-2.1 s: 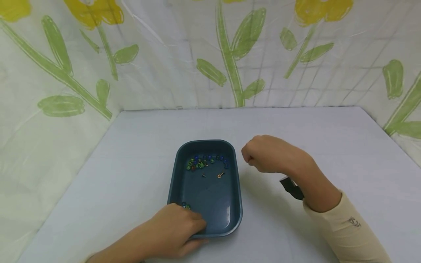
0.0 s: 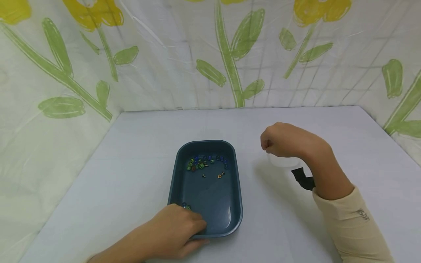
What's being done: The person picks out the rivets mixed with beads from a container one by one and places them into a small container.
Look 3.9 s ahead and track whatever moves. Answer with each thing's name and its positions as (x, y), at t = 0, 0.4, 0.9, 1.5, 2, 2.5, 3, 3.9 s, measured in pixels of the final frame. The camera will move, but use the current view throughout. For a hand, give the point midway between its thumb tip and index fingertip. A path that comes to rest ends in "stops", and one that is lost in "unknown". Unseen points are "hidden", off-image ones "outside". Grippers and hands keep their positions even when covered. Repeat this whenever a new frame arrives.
right hand: (265, 152) (268, 150) (275, 146) (287, 139) (281, 133) (270, 139) (249, 141) (199, 171)

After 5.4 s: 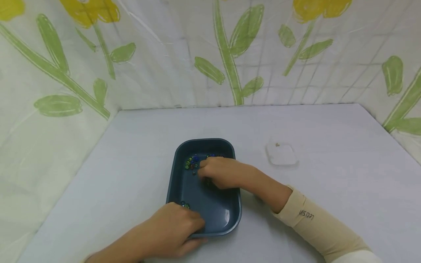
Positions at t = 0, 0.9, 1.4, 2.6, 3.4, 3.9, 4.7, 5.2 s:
right hand: (204, 181) (204, 180) (205, 180) (211, 178) (215, 171) (218, 167) (223, 161) (226, 159)

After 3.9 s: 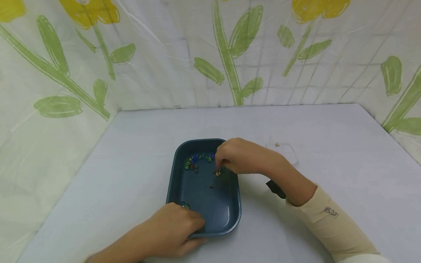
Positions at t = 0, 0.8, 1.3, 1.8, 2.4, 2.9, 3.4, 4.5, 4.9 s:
right hand: (218, 167) (223, 161) (225, 159) (227, 158) (230, 156) (233, 153) (237, 151) (246, 144) (250, 143)

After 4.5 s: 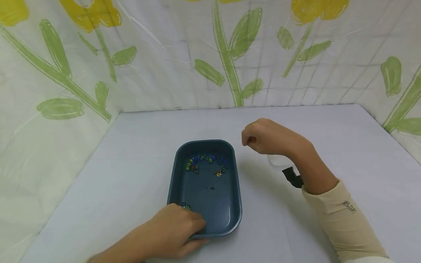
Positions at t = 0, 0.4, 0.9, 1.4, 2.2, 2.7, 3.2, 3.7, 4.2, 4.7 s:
right hand: (246, 144) (250, 144) (254, 141) (258, 140) (266, 137) (271, 136) (278, 132) (273, 131) (258, 135) (212, 166)

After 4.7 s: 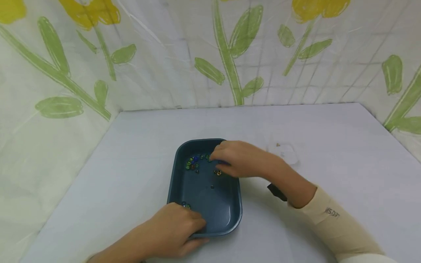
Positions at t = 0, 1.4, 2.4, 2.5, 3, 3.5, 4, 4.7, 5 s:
right hand: (213, 165) (203, 185) (205, 186) (205, 186) (207, 185) (209, 183) (212, 179) (214, 175) (216, 174)

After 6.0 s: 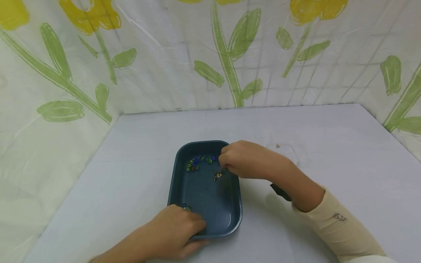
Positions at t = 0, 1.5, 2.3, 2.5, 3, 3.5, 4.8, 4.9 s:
right hand: (227, 167) (247, 152) (253, 148) (254, 146) (258, 143) (263, 140) (272, 139) (272, 139)

